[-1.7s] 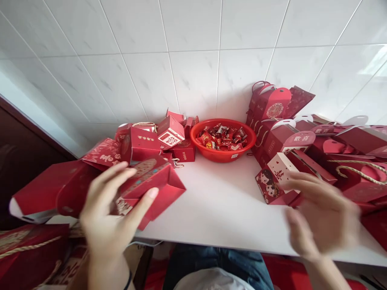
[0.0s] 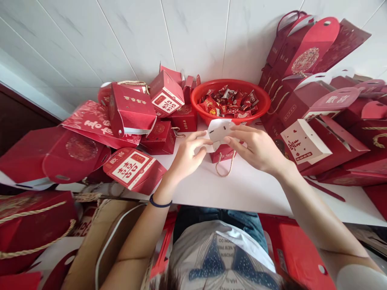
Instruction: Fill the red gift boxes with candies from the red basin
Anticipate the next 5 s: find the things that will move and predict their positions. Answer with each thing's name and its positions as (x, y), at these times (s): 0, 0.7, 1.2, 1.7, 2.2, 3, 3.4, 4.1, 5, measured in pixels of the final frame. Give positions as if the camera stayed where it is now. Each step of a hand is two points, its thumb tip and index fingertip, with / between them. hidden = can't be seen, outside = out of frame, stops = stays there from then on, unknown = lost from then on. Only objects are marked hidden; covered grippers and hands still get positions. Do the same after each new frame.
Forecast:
red gift box with rope handles: (221, 145) (222, 150) (214, 158) (224, 152) stops
left hand: (202, 148)/(213, 145) (220, 148)/(220, 133) (212, 165)/(211, 134) (226, 161)/(219, 132) (222, 146)/(223, 133) (219, 141)/(219, 135) stops
right hand: (226, 138)/(226, 144) (226, 155)/(228, 129) (223, 154)/(221, 140) (232, 102)/(232, 101) (227, 104)/(230, 102) (226, 107)/(228, 105) (224, 89)/(227, 94) (225, 86)/(228, 92) (224, 127)/(226, 119)

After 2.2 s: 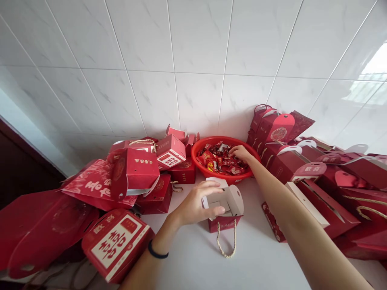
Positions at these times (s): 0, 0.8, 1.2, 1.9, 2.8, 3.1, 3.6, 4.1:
right hand: (225, 158)/(227, 155) (224, 159)/(226, 157) (222, 147)/(225, 150) (223, 146)/(225, 149) (224, 180)/(226, 172) (220, 181)/(225, 172) (219, 168)/(219, 163) (213, 149)/(216, 154)

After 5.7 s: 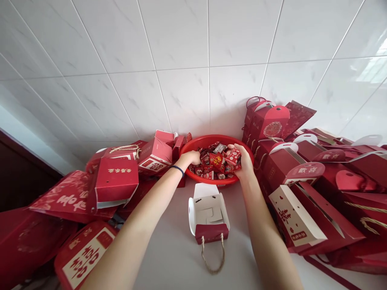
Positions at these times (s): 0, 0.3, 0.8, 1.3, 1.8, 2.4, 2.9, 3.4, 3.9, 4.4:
handful of red wrapped candies: (233, 156) (234, 157) (233, 156) (233, 156) (233, 156) (232, 151) (230, 152) (225, 147) (221, 175) (210, 217)
right hand: (233, 143)/(230, 147) (236, 144)/(230, 145) (238, 148)/(230, 145) (237, 151)/(231, 145) (235, 148)/(230, 145) (226, 144)/(227, 145) (223, 147)/(224, 148) (218, 147)/(217, 150) (193, 189)/(202, 191) (179, 180)/(187, 184)

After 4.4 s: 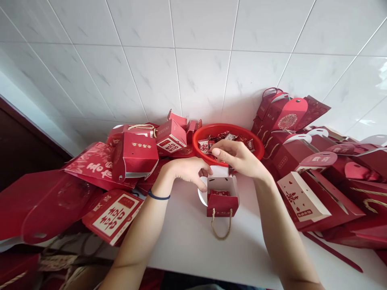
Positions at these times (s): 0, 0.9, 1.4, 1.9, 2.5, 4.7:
red gift box with rope handles: (221, 196) (223, 198) (225, 206) (225, 214) (225, 213) hidden
left hand: (205, 191)/(209, 183) (219, 189)/(220, 183) (215, 215)/(222, 183) (226, 210)/(233, 191) (226, 211)/(225, 195) (217, 231)/(225, 227)
right hand: (210, 153)/(212, 160) (242, 207)/(243, 201) (236, 207)/(248, 183) (244, 212)/(234, 204) (263, 222)/(261, 212) unknown

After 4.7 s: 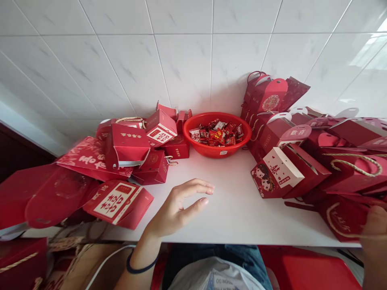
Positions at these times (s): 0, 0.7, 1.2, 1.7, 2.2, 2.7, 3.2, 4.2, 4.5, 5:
red gift box with rounded flaps: (128, 145) (128, 145) (186, 184) (208, 181) (211, 181) (212, 170) stops
bunch of red and yellow candy packets: hidden hidden hidden hidden hidden hidden hidden (224, 126) (223, 120) (232, 114)
left hand: (206, 199)/(213, 196) (131, 171)/(132, 163) (177, 170)/(177, 159) (197, 182)/(209, 156) (196, 180)/(202, 161) (199, 157)/(200, 144) (204, 134)/(210, 129) (215, 131)/(211, 130) (218, 117)/(218, 121) (208, 120)/(211, 121)

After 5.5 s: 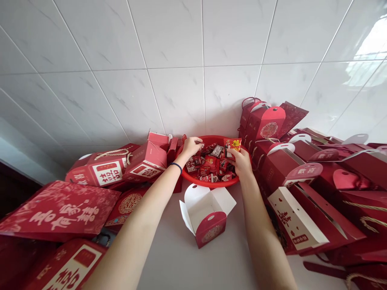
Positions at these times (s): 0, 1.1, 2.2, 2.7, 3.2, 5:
left hand: (202, 146)/(203, 145) (205, 161)/(207, 161) (215, 173)/(218, 171) (208, 166)/(212, 166) (210, 170)/(223, 169) (221, 166)/(220, 167)

